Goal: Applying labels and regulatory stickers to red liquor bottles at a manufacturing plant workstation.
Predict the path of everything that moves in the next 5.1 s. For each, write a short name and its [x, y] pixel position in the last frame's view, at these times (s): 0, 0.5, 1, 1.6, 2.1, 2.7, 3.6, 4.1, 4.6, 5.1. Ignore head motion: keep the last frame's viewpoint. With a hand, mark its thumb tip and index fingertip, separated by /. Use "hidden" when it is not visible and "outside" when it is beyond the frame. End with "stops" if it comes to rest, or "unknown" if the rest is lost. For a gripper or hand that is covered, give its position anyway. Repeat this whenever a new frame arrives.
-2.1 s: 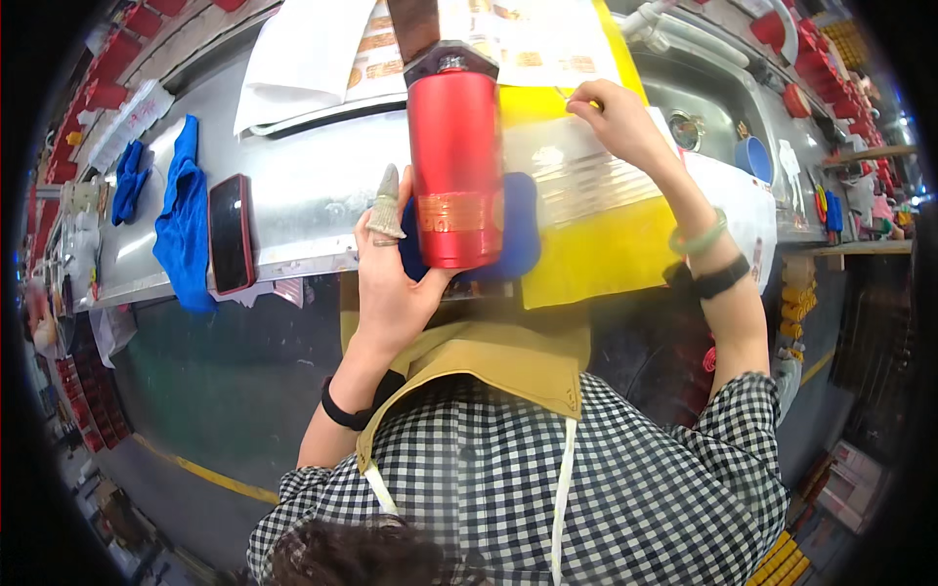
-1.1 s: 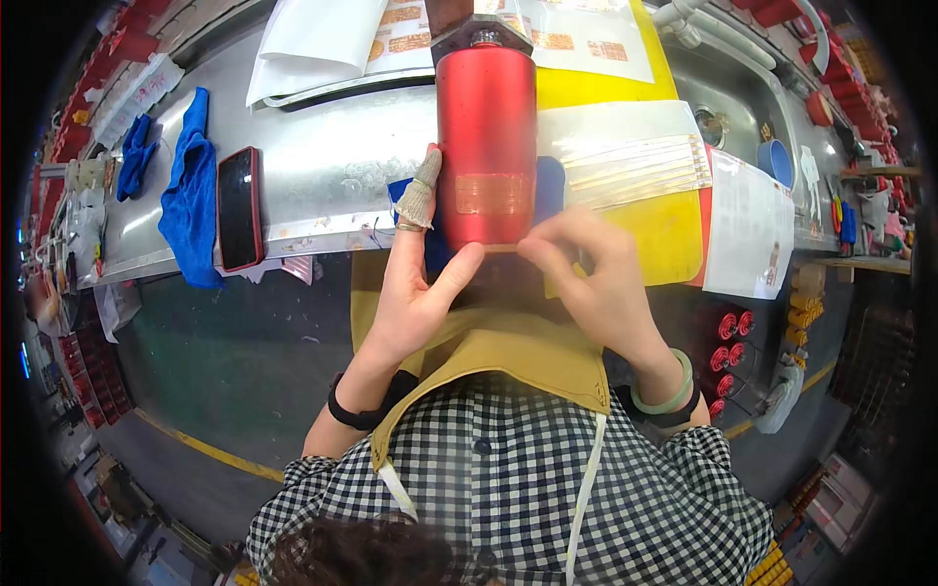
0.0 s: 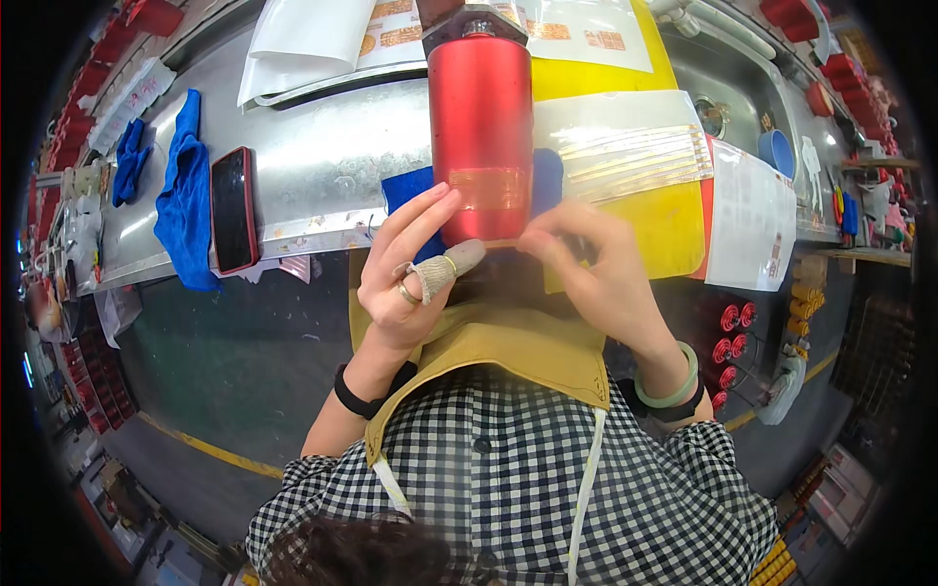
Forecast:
left hand: [473, 251]/[472, 229] [469, 235]/[470, 229] [460, 235]/[447, 216] [448, 239]/[436, 222] [459, 240]/[432, 208] [451, 236]/[437, 217] [480, 240]/[471, 214] [475, 235]/[463, 217] [484, 241]/[482, 222] [482, 246]/[479, 227]
right hand: [527, 240]/[529, 238] [540, 239]/[544, 237] [542, 239]/[548, 236] [537, 237]/[543, 234] stops

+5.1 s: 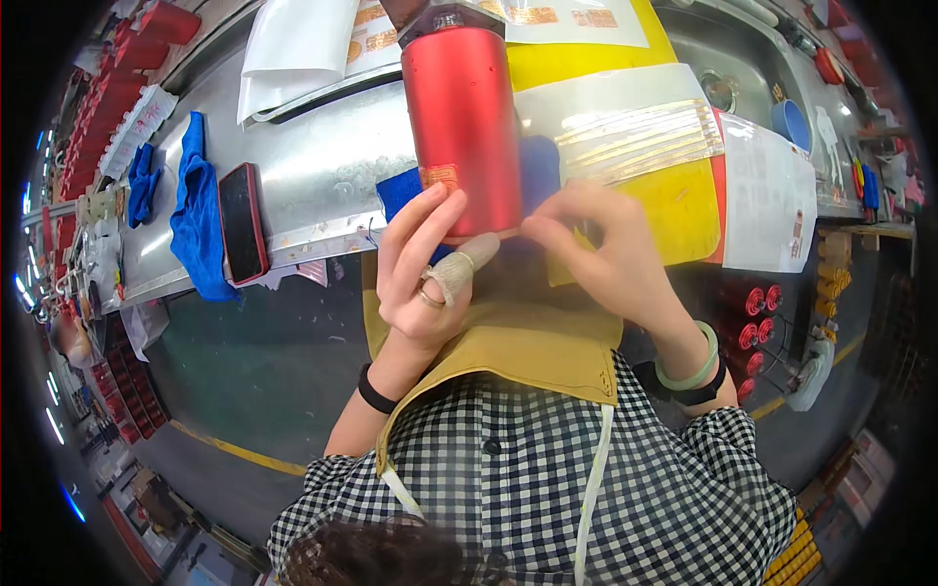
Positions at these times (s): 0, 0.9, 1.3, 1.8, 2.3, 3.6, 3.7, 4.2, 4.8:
thin gold decal strip: [504, 234] [482, 240] [489, 239] [488, 239] [499, 235] [460, 241] hidden hidden hidden
left hand: [473, 243]/[466, 224] [448, 234]/[423, 210] [457, 229]/[436, 212] [460, 233]/[443, 218] [470, 240]/[459, 220] [480, 235]/[483, 228] [489, 233]/[494, 223] [477, 236]/[486, 235] [490, 241]/[493, 244]
right hand: [530, 226]/[537, 224] [514, 233]/[533, 232] [538, 224]/[553, 225] [509, 230]/[531, 230] [530, 219]/[541, 223] [622, 172]/[604, 179] [606, 174]/[589, 179] [601, 176]/[583, 182] [638, 162]/[607, 171]

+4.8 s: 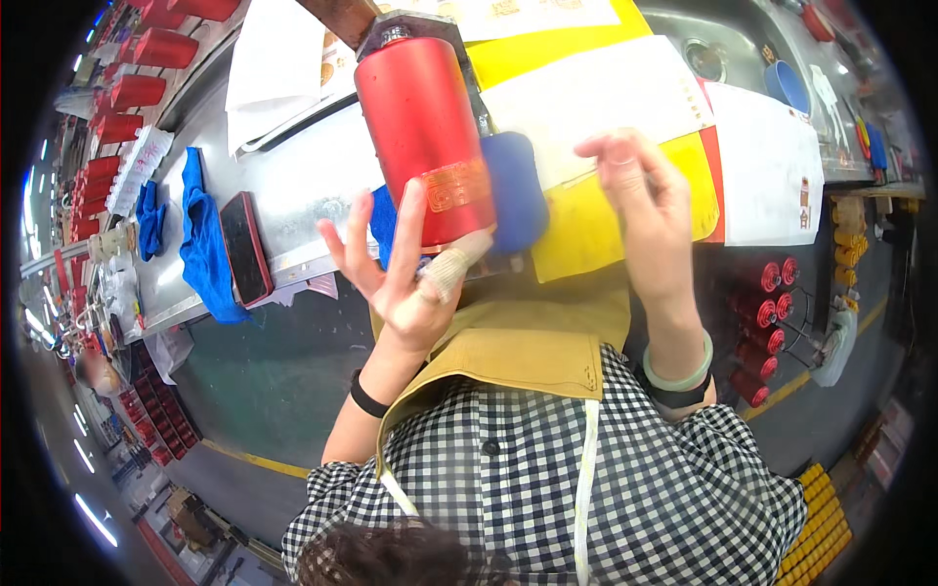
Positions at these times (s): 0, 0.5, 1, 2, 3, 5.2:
thin gold decal strip: hidden hidden [467, 236] [458, 245] [444, 249] [466, 252]
dark flat scraper: hidden hidden [607, 195] [602, 202] hidden [426, 15]
left hand: [473, 242]/[474, 245] [467, 231]/[476, 227] [440, 239]/[453, 242] [469, 229]/[388, 178] [458, 242]/[395, 172] [455, 234]/[394, 161]
right hand: [607, 145]/[579, 158] [585, 155]/[558, 170] [562, 163]/[544, 178] [626, 152]/[571, 163] [471, 223]/[451, 214] [454, 23]/[426, 7]

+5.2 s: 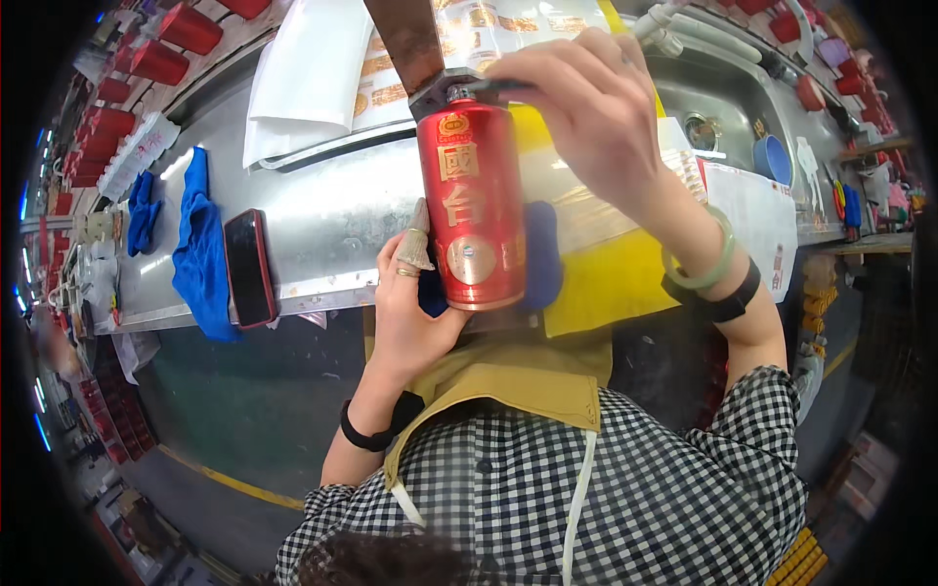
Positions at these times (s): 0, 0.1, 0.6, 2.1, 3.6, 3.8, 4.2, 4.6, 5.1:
thin gold decal strip: [485, 306] [486, 306] [487, 305] [464, 300] [471, 304] [486, 302] [470, 305] [484, 300] [464, 304]
dark flat scraper: [498, 88] [462, 157] [438, 99] [484, 307] [485, 334] [493, 230] [505, 205] [516, 183] [469, 336]
left hand: [473, 288]/[427, 213] [472, 287]/[426, 214] [487, 285]/[411, 205] [485, 286]/[412, 203] [509, 289]/[426, 213] [504, 291]/[422, 214] [500, 286]/[406, 209] [486, 289]/[422, 218] [495, 284]/[408, 203]
right hand: [519, 100]/[503, 82] [507, 186]/[485, 170] [479, 139]/[458, 123] [521, 338]/[503, 324] [512, 335]/[492, 316] [513, 241]/[508, 227] [523, 300]/[502, 293] [548, 187]/[541, 177] [513, 317]/[489, 313]

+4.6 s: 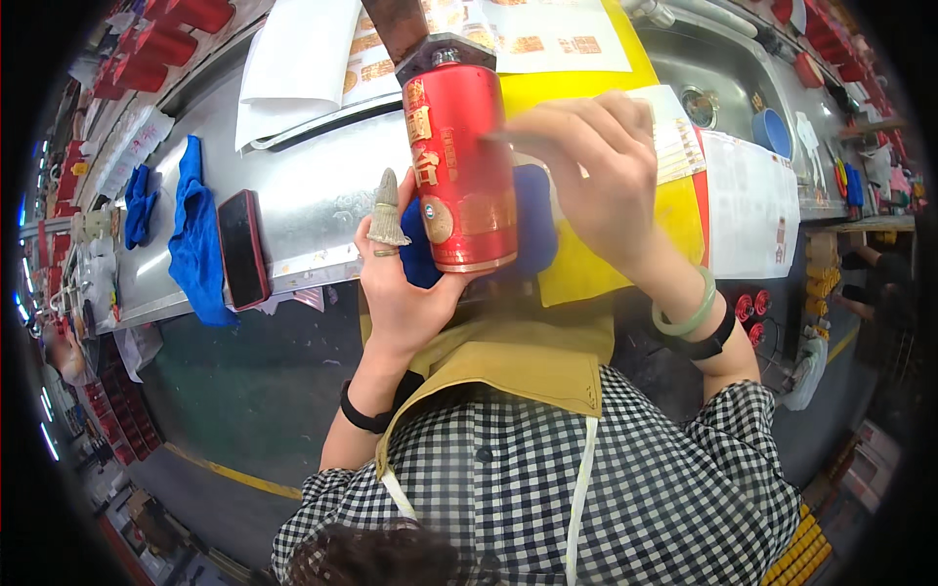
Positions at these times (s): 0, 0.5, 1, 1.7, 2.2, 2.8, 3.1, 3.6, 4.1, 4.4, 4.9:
thin gold decal strip: [478, 267] [456, 270] [479, 265] stops
dark flat scraper: [506, 139] [459, 299] [574, 199] hidden hidden hidden hidden [623, 98] [562, 89] [533, 87] hidden
small gold character decal: [580, 44] [580, 44] [580, 44] [580, 44] [611, 47] [666, 51] [645, 54] [513, 93] [473, 121] [456, 134] [457, 130]
left hand: [480, 256]/[412, 183] [489, 249]/[397, 167] [492, 260]/[417, 171] [505, 257]/[428, 167] [488, 253]/[425, 171] [489, 253]/[427, 171] [495, 256]/[416, 163] [498, 265]/[394, 158] [476, 173]/[429, 115] [476, 169]/[430, 109] [463, 158]/[423, 104]
right hand: [539, 143]/[531, 132] [506, 278]/[480, 273] [566, 203]/[575, 182] [611, 118]/[599, 96] [635, 71]/[625, 54] [662, 47]/[675, 55] [684, 86]/[693, 84] [569, 107]/[575, 92] [478, 121]/[485, 110] [474, 98]/[499, 81] [459, 97]/[491, 96]

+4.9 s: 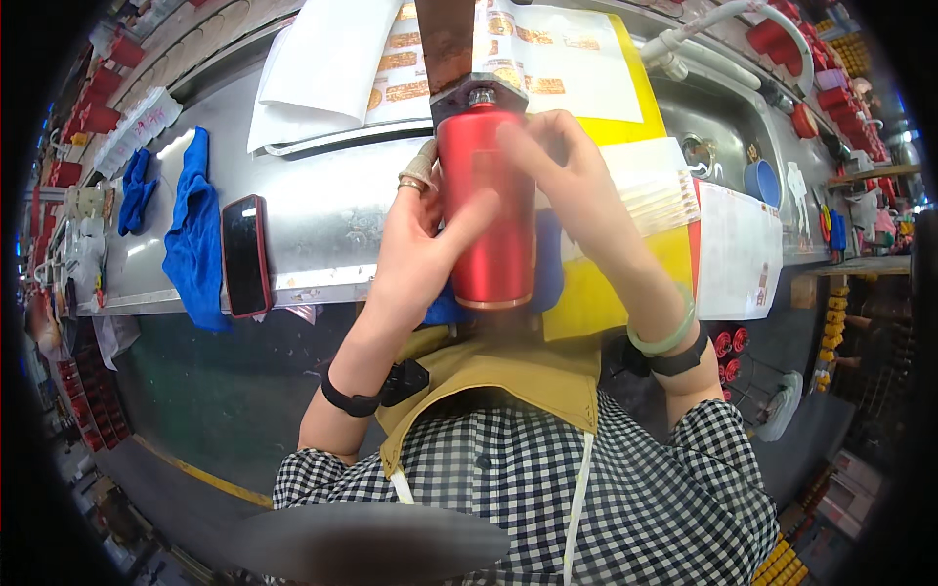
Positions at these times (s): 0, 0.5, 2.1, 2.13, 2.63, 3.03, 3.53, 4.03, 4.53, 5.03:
dark flat scraper: hidden hidden [517, 263] [517, 265] [543, 258] hidden hidden hidden [560, 190] [472, 122]
left hand: [492, 199]/[452, 137] [488, 206]/[455, 143] [480, 209]/[452, 150] [480, 209]/[452, 149] [442, 181]/[438, 149] [493, 214]/[455, 149] [500, 214]/[457, 147] [500, 214]/[457, 149] [502, 218]/[458, 150] [469, 208]/[438, 157]
right hand: [494, 138]/[518, 138] [498, 145]/[521, 147] [523, 254]/[516, 224] [522, 254]/[515, 224] [555, 226]/[545, 200] [520, 154]/[530, 157] [505, 161]/[525, 160] [507, 156]/[527, 158] [541, 136]/[531, 135] [514, 147]/[483, 128]

